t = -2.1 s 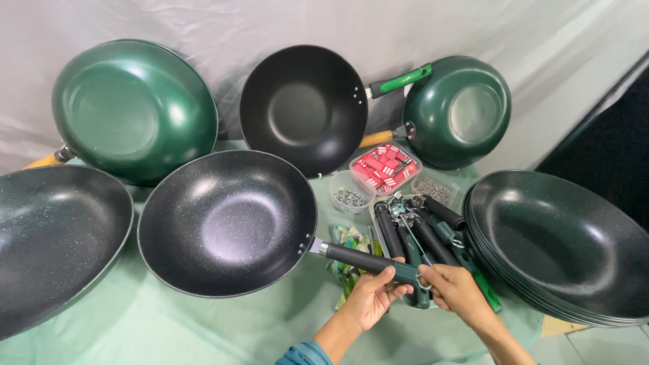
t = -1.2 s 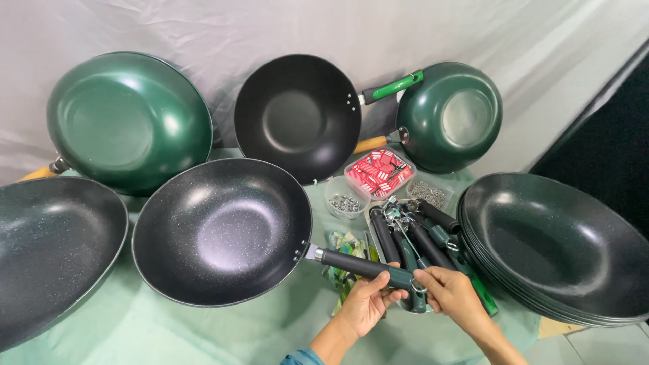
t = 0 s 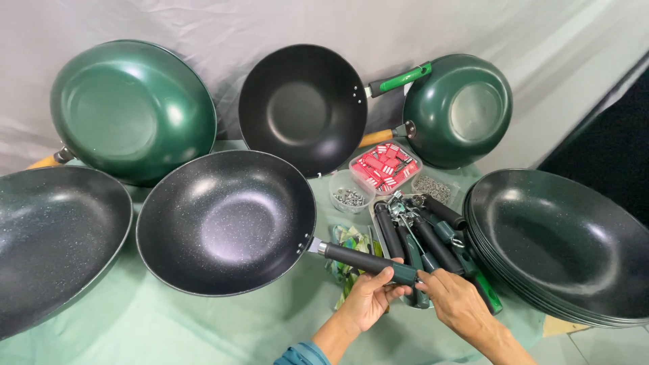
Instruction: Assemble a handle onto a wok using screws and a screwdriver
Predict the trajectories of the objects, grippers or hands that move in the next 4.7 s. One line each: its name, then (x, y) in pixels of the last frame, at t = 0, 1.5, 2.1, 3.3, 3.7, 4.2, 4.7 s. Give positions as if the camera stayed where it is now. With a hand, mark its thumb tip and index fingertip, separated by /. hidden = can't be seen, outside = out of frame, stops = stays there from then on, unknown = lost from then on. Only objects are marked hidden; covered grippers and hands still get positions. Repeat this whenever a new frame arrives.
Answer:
left hand: (389, 272)/(400, 264) (385, 253)/(392, 246) (384, 248)/(390, 241) (378, 193)/(385, 188) (373, 188)/(379, 185) (369, 192)/(375, 186) (393, 176)/(392, 173)
right hand: (421, 286)/(420, 271) (421, 267)/(420, 262) (417, 255)/(416, 257) (397, 183)/(397, 182) (385, 187)/(381, 177) (385, 183)/(382, 181) (414, 178)/(406, 169)

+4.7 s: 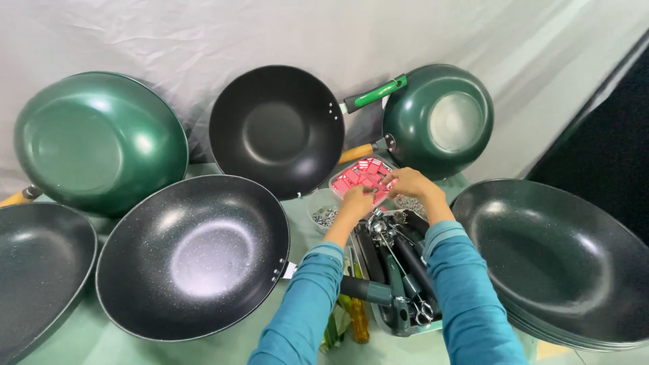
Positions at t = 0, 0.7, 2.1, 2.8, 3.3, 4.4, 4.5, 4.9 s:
red striped paper tag with white back: hidden (368, 193) (358, 223) (301, 326) (289, 333) (379, 216) (386, 211) (380, 204)
left hand: (372, 196)/(371, 192) (362, 196)/(365, 194) (352, 228)/(359, 221) (293, 322)/(304, 297) (285, 317)/(299, 301) (375, 206)/(380, 202) (382, 202)/(383, 196) (375, 200)/(376, 195)
right hand: (393, 198)/(384, 188) (404, 190)/(403, 189) (390, 199)/(386, 199) (338, 311)/(327, 307) (334, 307)/(324, 305) (407, 186)/(404, 187) (416, 189)/(415, 189) (414, 199)/(417, 196)

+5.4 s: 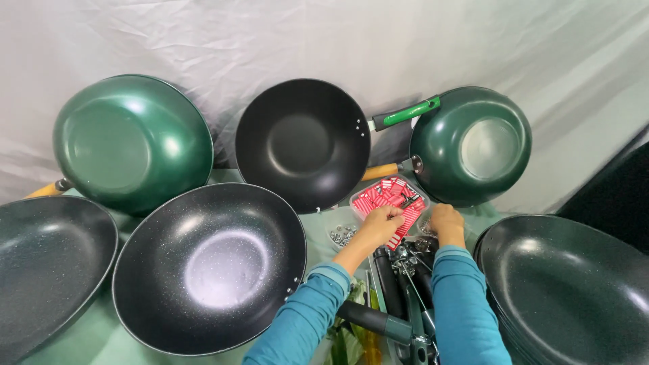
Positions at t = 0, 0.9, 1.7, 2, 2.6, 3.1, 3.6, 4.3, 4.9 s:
red striped paper tag with white back: (404, 225) (396, 243) (385, 243) (383, 243) (378, 258) (345, 347) outside outside outside
thin metal tag chain: hidden hidden hidden hidden (428, 201) (385, 320) (374, 345) (367, 358) (365, 359)
left hand: (400, 220)/(403, 216) (396, 234)/(398, 230) (383, 235)/(386, 232) (381, 236)/(383, 233) (376, 250)/(383, 245) (339, 334)/(354, 324) outside/(359, 363) outside outside
right hand: (434, 227)/(438, 220) (449, 209)/(454, 209) (437, 222)/(438, 221) (441, 226)/(448, 221) (438, 196)/(437, 194) (403, 310)/(396, 308) (387, 339)/(378, 333) (382, 354)/(371, 349) (381, 354)/(371, 350)

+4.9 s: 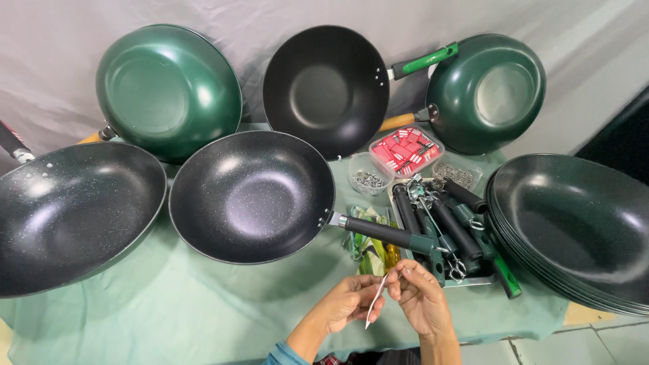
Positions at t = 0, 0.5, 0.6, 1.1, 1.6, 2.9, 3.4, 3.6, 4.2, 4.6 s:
red striped paper tag with white back: (375, 301) (367, 298) (365, 297) (373, 289) (358, 294) (359, 311) (371, 315) (367, 308) stops
thin metal tag chain: (396, 274) (390, 276) (386, 278) (381, 276) (376, 275) (370, 285) (374, 284) (372, 280) stops
left hand: (380, 288)/(385, 290) (376, 278)/(377, 282) (374, 276)/(373, 280) (368, 278)/(369, 280) (363, 280)/(368, 277) (372, 284)/(376, 297) (368, 293)/(377, 286) (365, 289)/(371, 284) stops
right hand: (409, 270)/(401, 267) (409, 275)/(401, 271) (406, 278)/(395, 270) (376, 283)/(373, 271) (379, 283)/(379, 276) (372, 293)/(373, 280) (379, 289)/(377, 280) (380, 289)/(375, 277) (374, 288)/(375, 277) (373, 289)/(373, 278)

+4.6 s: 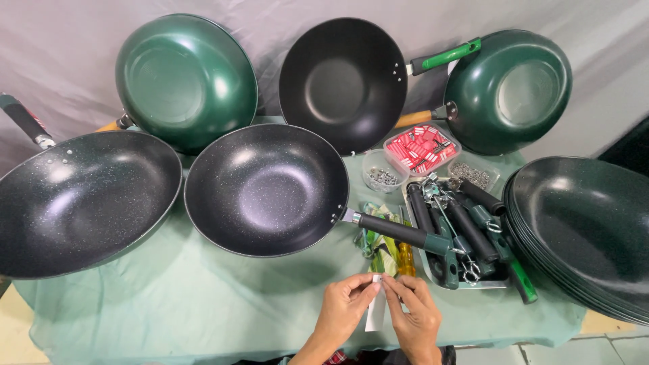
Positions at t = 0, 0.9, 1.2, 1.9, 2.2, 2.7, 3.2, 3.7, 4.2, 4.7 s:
red striped paper tag with white back: (375, 304) (379, 317) (373, 317) (408, 296) (416, 280) hidden hidden hidden hidden hidden
thin metal tag chain: (379, 280) (380, 287) (378, 288) (422, 275) (439, 273) (444, 273) (458, 261) (463, 250) (463, 244) (459, 248)
left hand: (377, 290)/(380, 280) (376, 291)/(379, 291) (376, 293)/(378, 293) (400, 273)/(396, 269) (417, 282)/(414, 276) (433, 297)/(431, 294) (446, 275)/(439, 275) (449, 270)/(442, 265) (453, 267)/(447, 261) (448, 269)/(445, 264)
right hand: (385, 288)/(386, 278) (385, 298)/(384, 287) (383, 298)/(383, 288) (442, 285)/(439, 277) (466, 273)/(466, 261) (461, 270)/(465, 260) (459, 266)/(463, 256) (459, 258)/(476, 247) (454, 258)/(464, 239) (456, 260)/(461, 250)

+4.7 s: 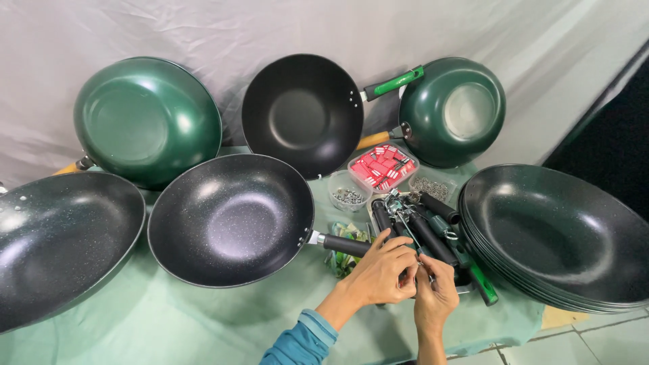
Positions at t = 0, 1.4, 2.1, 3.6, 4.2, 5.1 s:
thin metal tag chain: (419, 259) (414, 275) (408, 275) (417, 274) (411, 275) (415, 271)
left hand: (410, 279)/(406, 274) (401, 274)/(398, 272) (403, 280)/(400, 276) (411, 281)/(413, 275) (405, 281)/(410, 258) (409, 276)/(407, 272)
right hand: (418, 270)/(422, 260) (424, 276)/(433, 267) (415, 284)/(413, 274) (421, 283)/(421, 273) (413, 283)/(414, 274) (417, 279)/(418, 270)

